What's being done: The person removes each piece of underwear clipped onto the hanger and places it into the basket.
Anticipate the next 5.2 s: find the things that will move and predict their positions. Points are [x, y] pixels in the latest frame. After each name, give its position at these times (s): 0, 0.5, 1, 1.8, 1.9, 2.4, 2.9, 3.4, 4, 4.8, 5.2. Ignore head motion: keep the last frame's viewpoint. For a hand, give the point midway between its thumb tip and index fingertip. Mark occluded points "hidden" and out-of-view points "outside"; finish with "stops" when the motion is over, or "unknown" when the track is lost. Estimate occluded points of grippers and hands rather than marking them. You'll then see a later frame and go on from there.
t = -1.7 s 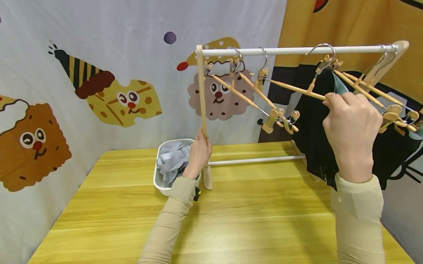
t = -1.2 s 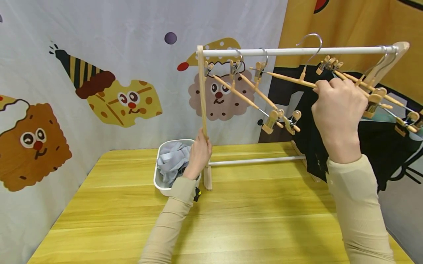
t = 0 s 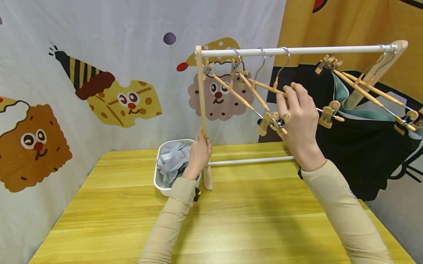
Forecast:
wooden clip hanger: [360, 89] [360, 89] [360, 89] [359, 89] [359, 89] [358, 88] [348, 90] [346, 87] [332, 99] [302, 117] [286, 124]
black underwear: [357, 150] [357, 150] [357, 150] [332, 142] [333, 142] [331, 144] [324, 146] [320, 146] [310, 153] [285, 161] [271, 165]
right hand: [283, 92] [275, 117] [312, 106] [374, 95] [373, 96] [372, 93] [362, 94] [362, 89] [348, 101] [325, 130] [304, 128]

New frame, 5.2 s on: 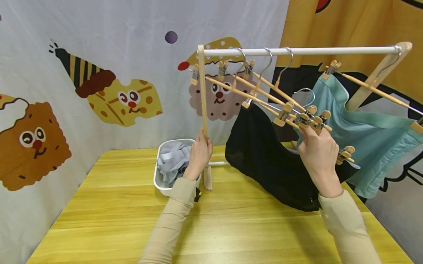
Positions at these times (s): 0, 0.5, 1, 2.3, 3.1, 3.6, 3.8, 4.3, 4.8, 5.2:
wooden clip hanger: [291, 123] [282, 136] [273, 144] [267, 151] stops
black underwear: [278, 164] [271, 173] [264, 178] [262, 184] [261, 187] [261, 189] [261, 189] [260, 191] [268, 196] [276, 204]
left hand: [207, 134] [205, 131] [210, 123] [221, 136] stops
right hand: [305, 128] [296, 139] [286, 147] [282, 152] stops

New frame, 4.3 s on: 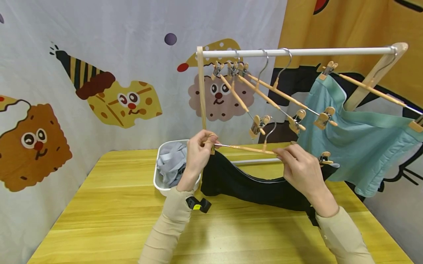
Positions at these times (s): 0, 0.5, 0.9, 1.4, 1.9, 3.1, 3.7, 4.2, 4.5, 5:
wooden clip hanger: [266, 152] [265, 152] [264, 151] [262, 153] [262, 155] [256, 153] [256, 153] [256, 153] [258, 153] [260, 154]
black underwear: [259, 190] [267, 196] [275, 203] [274, 204] [274, 204] [275, 201] [276, 204] [273, 217] stops
left hand: [218, 137] [218, 137] [219, 135] [240, 146] [240, 152] [234, 152] [235, 152] [235, 152] [237, 153] [240, 153]
right hand: [281, 153] [280, 153] [280, 153] [277, 154] [277, 155] [315, 156] [318, 157] [312, 152] [296, 151] [279, 154]

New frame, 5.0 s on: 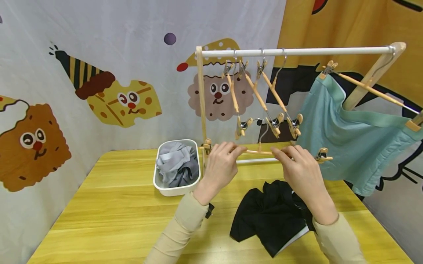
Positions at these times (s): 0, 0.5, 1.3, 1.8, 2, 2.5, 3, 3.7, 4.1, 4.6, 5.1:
wooden clip hanger: [260, 153] [264, 151] [267, 150] [268, 150] [268, 150] [272, 149] [274, 148] [278, 147] stops
black underwear: [274, 216] [274, 216] [279, 216] [279, 210] [274, 208] [260, 203] [230, 188] [184, 157] [178, 155] [178, 166] [176, 165]
left hand: [240, 152] [252, 158] [286, 224] [278, 222] [270, 221] [257, 203] [231, 178] [174, 139] [164, 133] [175, 155] [182, 162]
right hand: [279, 153] [284, 153] [288, 153] [288, 153] [288, 153] [291, 152] [293, 151] stops

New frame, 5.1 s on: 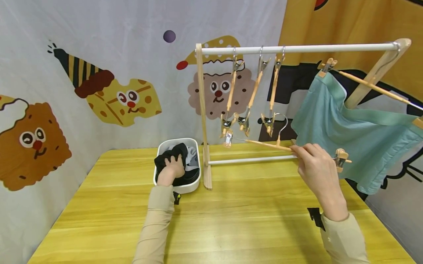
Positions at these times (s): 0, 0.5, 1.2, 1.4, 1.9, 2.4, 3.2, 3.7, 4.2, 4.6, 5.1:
wooden clip hanger: [278, 147] [285, 145] [290, 144] [293, 142] [306, 134] [329, 120] [360, 95] [366, 80] [360, 78] [349, 83] [337, 87]
left hand: [182, 161] [184, 156] [208, 130] stops
right hand: [297, 150] [303, 149] [308, 148] [311, 146] [325, 137] [351, 121] [389, 96] [394, 85] [389, 80] [375, 85] [363, 91]

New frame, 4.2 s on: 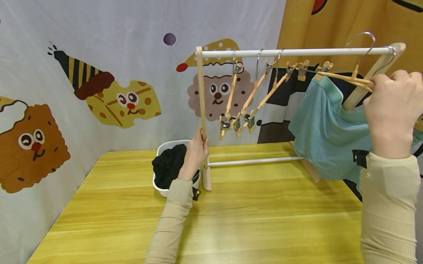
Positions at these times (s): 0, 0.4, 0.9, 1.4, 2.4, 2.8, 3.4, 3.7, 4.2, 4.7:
wooden clip hanger: [356, 81] [346, 85] [334, 89] [322, 89] [287, 93] stops
right hand: [385, 83] [371, 87] [359, 93] [343, 91] [294, 95] [282, 109] [305, 110] [328, 100] [381, 80] [385, 98]

